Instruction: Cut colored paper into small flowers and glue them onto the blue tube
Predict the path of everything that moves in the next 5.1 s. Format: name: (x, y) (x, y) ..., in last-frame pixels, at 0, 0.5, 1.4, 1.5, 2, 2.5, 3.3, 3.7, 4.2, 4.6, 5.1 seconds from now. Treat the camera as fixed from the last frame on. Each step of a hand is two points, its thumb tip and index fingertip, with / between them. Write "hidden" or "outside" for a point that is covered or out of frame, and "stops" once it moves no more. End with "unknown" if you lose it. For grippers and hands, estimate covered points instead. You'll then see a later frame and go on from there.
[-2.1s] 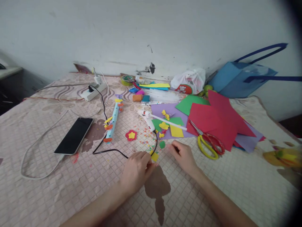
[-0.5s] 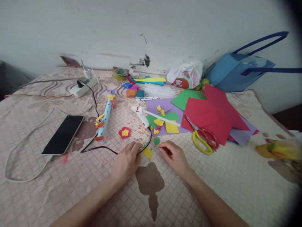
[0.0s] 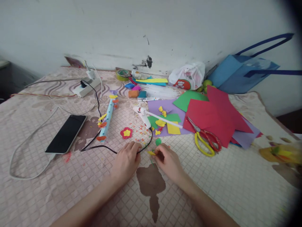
yellow paper square: (151, 153) (157, 153) (156, 155) (156, 155) (156, 154) (154, 157) (152, 159) (155, 172) (157, 175) (155, 170) (153, 165)
red and yellow scissors: (203, 137) (203, 137) (203, 137) (203, 137) (203, 137) (203, 137) (203, 137) (202, 137) (201, 136) (199, 134) (202, 139)
left hand: (136, 154)/(141, 150) (135, 156)/(139, 155) (139, 150)/(141, 153) (141, 151)/(142, 154) (144, 154)/(144, 157) (150, 159)/(151, 149) (152, 157)/(149, 159) (154, 170)/(153, 171) (155, 173)/(156, 174) (152, 167)/(155, 169) (148, 164)/(153, 159)
right hand: (156, 155)/(156, 156) (161, 155)/(157, 154) (162, 154)/(156, 154) (162, 154)/(156, 154) (161, 155)/(157, 152) (159, 157)/(155, 154) (203, 139)/(203, 138) (201, 139)/(207, 138) (200, 140)/(208, 138) (194, 138)/(196, 136) (160, 142)/(162, 141)

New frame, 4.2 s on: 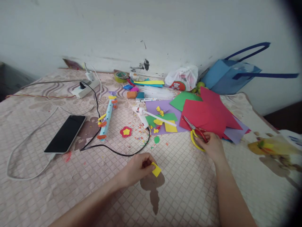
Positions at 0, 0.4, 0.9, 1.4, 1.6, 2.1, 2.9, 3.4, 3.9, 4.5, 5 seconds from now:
yellow paper square: (156, 170) (155, 164) (152, 160) (151, 162) stops
green paper circle: (157, 139) (157, 139) (157, 140) (135, 145) (128, 143) (125, 144) (122, 145) hidden hidden (120, 140) (119, 137)
left hand: (155, 168)/(155, 169) (152, 162)/(154, 164) (148, 160)/(152, 155) (124, 154)/(127, 152) (120, 150)/(122, 148) (125, 157)/(128, 154) (118, 152)/(124, 148) (122, 150)/(126, 148) (124, 149)/(125, 151) (123, 152)/(125, 152) (126, 149)/(128, 146)
right hand: (195, 138)/(203, 135) (190, 135)/(191, 133) (158, 140)/(160, 139) (137, 142)/(136, 143) (131, 141)/(130, 140) (128, 141)/(126, 140) (127, 139)/(126, 138) (129, 137)/(127, 139) (130, 137)/(126, 137) (146, 145)/(141, 146) (147, 150)/(142, 151)

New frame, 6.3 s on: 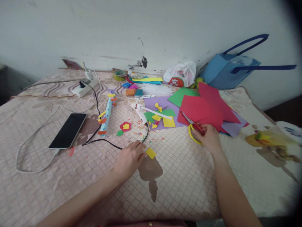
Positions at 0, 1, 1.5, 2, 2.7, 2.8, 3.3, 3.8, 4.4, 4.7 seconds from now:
yellow paper square: (151, 153) (157, 146) (155, 145) (149, 139) (144, 134) (144, 134) (143, 135) (144, 135) (145, 137) (145, 137)
red and yellow scissors: (194, 129) (198, 142) (189, 150) (176, 159) (171, 155) (172, 153) (169, 156) (168, 157) (170, 159) (170, 160)
left hand: (145, 154)/(147, 151) (159, 146)/(157, 147) (158, 144)/(155, 145) (150, 138)/(148, 140) (144, 134)/(142, 136) (144, 135)/(142, 136) (143, 135)/(143, 137) (144, 135)/(144, 137) (145, 137)/(145, 139) (146, 137)/(146, 140)
right hand: (194, 131)/(201, 128) (193, 144)/(198, 136) (184, 151)/(187, 143) (170, 163)/(172, 155) (167, 161)/(168, 153) (167, 159)/(169, 152) (164, 160)/(167, 154) (163, 161)/(166, 154) (166, 163)/(168, 158) (167, 164)/(169, 159)

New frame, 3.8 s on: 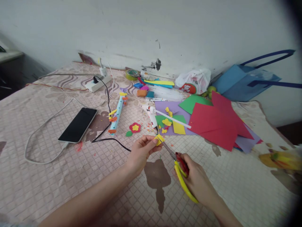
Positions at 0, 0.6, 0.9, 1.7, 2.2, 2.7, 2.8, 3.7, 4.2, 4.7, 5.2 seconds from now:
yellow paper square: (159, 140) (160, 142) (160, 143) (160, 143) (160, 145) (160, 146) (159, 145) (147, 138) stops
red and yellow scissors: (180, 166) (181, 168) (181, 169) (181, 169) (181, 169) (182, 169) (183, 170) (195, 173) (190, 170) (183, 169) (181, 169)
small yellow paper snippet: hidden hidden hidden (162, 140) (162, 142) (163, 142) (163, 142) (160, 151) (163, 139) (161, 136) (162, 139)
left hand: (158, 140)/(157, 141) (159, 142)/(158, 144) (159, 142)/(158, 144) (159, 142)/(158, 144) (159, 142)/(158, 145) (161, 144)/(158, 146) (160, 142)/(157, 144) (157, 151)/(158, 152) (162, 141)/(160, 140) (159, 138)/(156, 133) (161, 141)/(157, 135)
right hand: (173, 169)/(177, 162) (176, 172)/(178, 167) (177, 173)/(179, 168) (177, 173)/(180, 171) (178, 174)/(181, 172) (178, 173)/(181, 172) (178, 172)/(182, 169) (191, 176)/(194, 167) (185, 176)/(185, 166) (178, 174)/(181, 175) (177, 175)/(181, 178)

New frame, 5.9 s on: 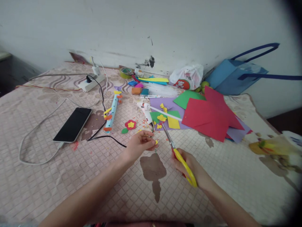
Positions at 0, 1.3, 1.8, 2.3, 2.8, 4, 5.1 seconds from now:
red and yellow scissors: (177, 153) (170, 144) (170, 145) (169, 146) (171, 144) (187, 174) (189, 175)
small yellow paper snippet: (156, 143) (159, 153) (159, 153) (160, 155) (160, 154) (155, 148) (155, 149)
left hand: (158, 142)/(153, 136) (160, 153)/(158, 155) (159, 152)/(158, 154) (160, 155)/(159, 156) (164, 153)/(159, 155) (157, 148)/(153, 149) (157, 151)/(153, 151)
right hand: (170, 160)/(175, 162) (161, 152)/(165, 150) (161, 153)/(164, 150) (161, 154)/(164, 150) (162, 153)/(166, 150) (182, 180)/(188, 184) (184, 186)/(190, 186)

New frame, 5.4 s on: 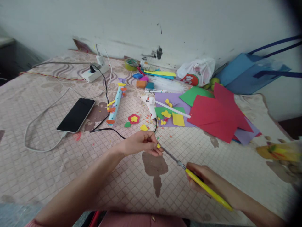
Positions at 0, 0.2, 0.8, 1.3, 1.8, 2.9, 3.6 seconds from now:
right hand: (185, 184)/(191, 183) (186, 182)/(191, 184) (187, 180)/(190, 185) (187, 180)/(191, 185) (186, 182)/(192, 185) (187, 176)/(190, 185) (186, 179)/(191, 185)

